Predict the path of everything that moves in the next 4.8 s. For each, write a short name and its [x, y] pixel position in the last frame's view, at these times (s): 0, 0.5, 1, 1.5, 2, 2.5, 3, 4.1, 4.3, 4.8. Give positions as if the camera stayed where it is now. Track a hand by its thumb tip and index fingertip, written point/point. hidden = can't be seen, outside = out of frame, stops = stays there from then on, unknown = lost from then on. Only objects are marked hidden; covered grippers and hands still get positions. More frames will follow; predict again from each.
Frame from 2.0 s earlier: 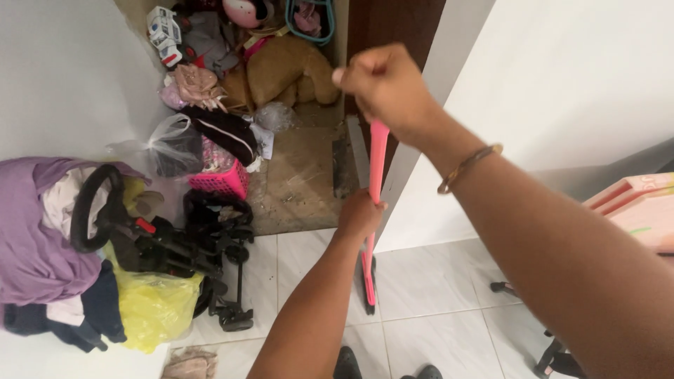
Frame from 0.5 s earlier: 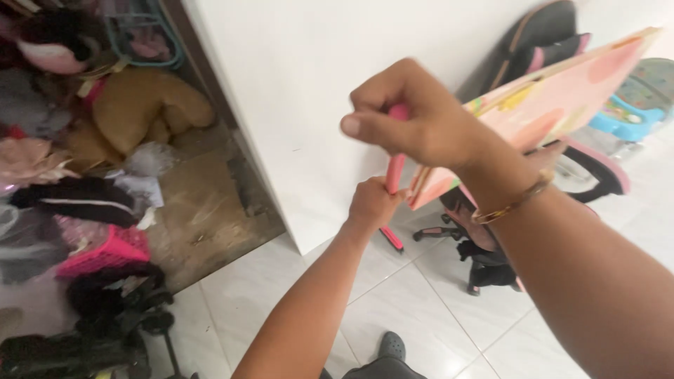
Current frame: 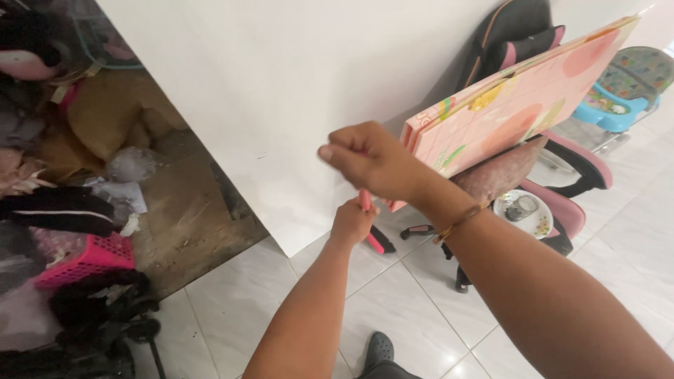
pink broom with black bristles: [365, 202] [385, 206] [357, 225] [338, 221] [309, 236] [338, 225] [307, 246] [363, 246] [323, 261] [246, 285]
left hand: [378, 207]/[371, 209] [398, 202]/[391, 194] [365, 234]/[360, 235] [388, 216]/[392, 191] [330, 238]/[319, 247] [389, 223]/[387, 194] [330, 249]/[322, 256] [390, 251]/[385, 244] [351, 263]/[342, 270] [293, 278]/[282, 286]
right hand: [318, 157]/[359, 170] [336, 157]/[382, 170] [338, 149]/[372, 179] [301, 215]/[342, 222] [259, 188]/[308, 207] [290, 227]/[322, 232] [259, 212]/[309, 217] [312, 253]/[359, 244] [272, 253]/[322, 248] [138, 281]/[209, 280]

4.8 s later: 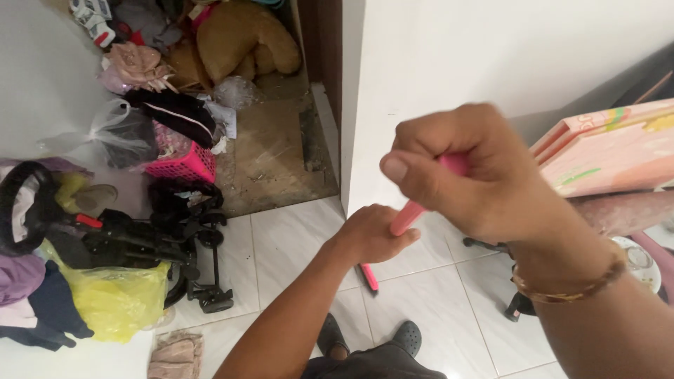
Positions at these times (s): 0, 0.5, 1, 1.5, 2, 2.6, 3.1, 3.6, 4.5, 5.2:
pink broom with black bristles: [402, 221] [372, 207] [372, 206] [330, 213] [337, 216] [309, 178] [308, 197] [288, 164] [297, 166] [215, 261]
left hand: [416, 234]/[396, 239] [401, 206]/[395, 203] [383, 213]/[376, 218] [346, 221]/[337, 228] [361, 231]/[355, 225] [320, 191]/[322, 181] [321, 210]/[325, 200] [308, 170]/[305, 162] [317, 174]/[314, 163] [249, 257]/[241, 266]
right hand: [393, 173]/[454, 195] [323, 188]/[366, 201] [331, 145]/[404, 168] [282, 154]/[326, 173] [245, 107]/[286, 124] [288, 91]/[308, 112] [270, 82]/[291, 105] [252, 21]/[271, 50] [240, 64]/[284, 84] [146, 175]/[181, 181]

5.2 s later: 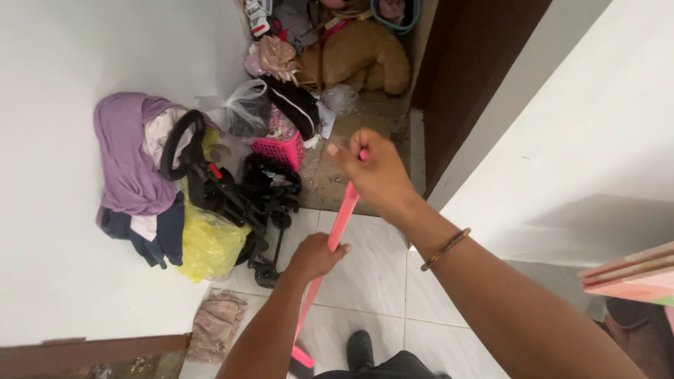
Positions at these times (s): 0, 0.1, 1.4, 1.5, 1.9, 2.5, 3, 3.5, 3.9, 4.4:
pink broom with black bristles: [335, 240] [340, 232] [424, 207] [430, 205] [506, 192] outside outside outside outside outside
left hand: [349, 248]/[337, 253] [354, 239]/[340, 247] [435, 215]/[416, 220] [442, 209]/[424, 215] [506, 190]/[476, 209] outside/[672, 266] outside outside outside outside
right hand: [332, 148]/[355, 161] [332, 140]/[365, 155] [424, 132]/[463, 160] [436, 139]/[478, 169] [577, 79]/[622, 133] outside outside outside outside unknown

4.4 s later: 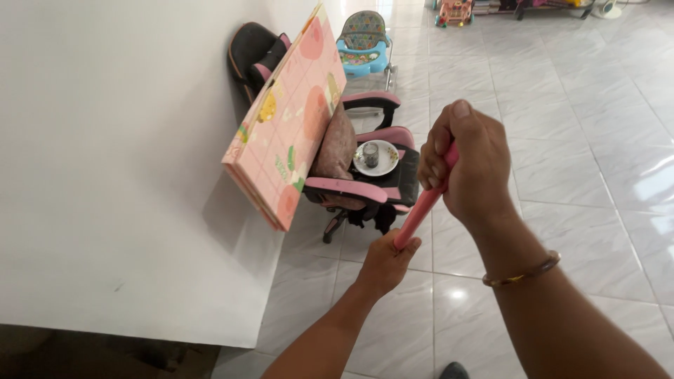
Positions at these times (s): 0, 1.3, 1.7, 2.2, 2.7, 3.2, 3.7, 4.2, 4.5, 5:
pink broom with black bristles: [406, 232] outside outside outside outside [638, 21] [565, 87] [596, 8] [592, 9] [567, 60]
left hand: [420, 238]/[409, 248] [670, 136]/[645, 146] outside outside outside [600, 48]/[597, 60] [530, 124]/[529, 133] [549, 48]/[551, 61] [546, 47]/[552, 55] [526, 104]/[531, 111]
right hand: [464, 101]/[446, 146] outside outside outside outside outside [595, 7]/[602, 21] outside outside outside

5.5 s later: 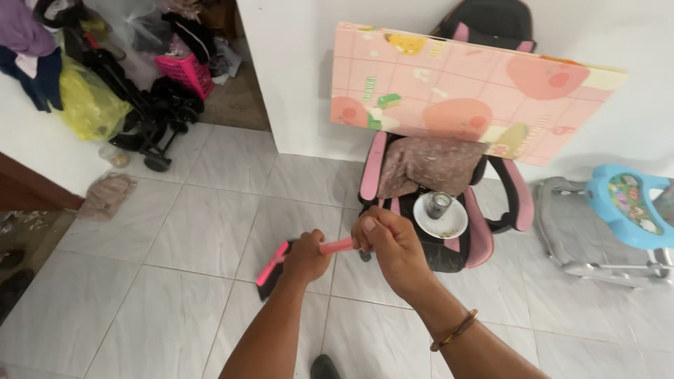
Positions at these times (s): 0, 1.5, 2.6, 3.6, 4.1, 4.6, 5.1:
pink broom with black bristles: [327, 248] [198, 106] [128, 71] [105, 44] outside outside outside
left hand: [331, 248]/[324, 244] [218, 125]/[221, 133] [164, 102]/[166, 113] [137, 69]/[138, 81] [148, 30]/[147, 35] outside/[142, 1] [164, 20]/[170, 26]
right hand: [368, 218]/[368, 240] [179, 57]/[189, 71] outside/[89, 6] outside outside outside outside

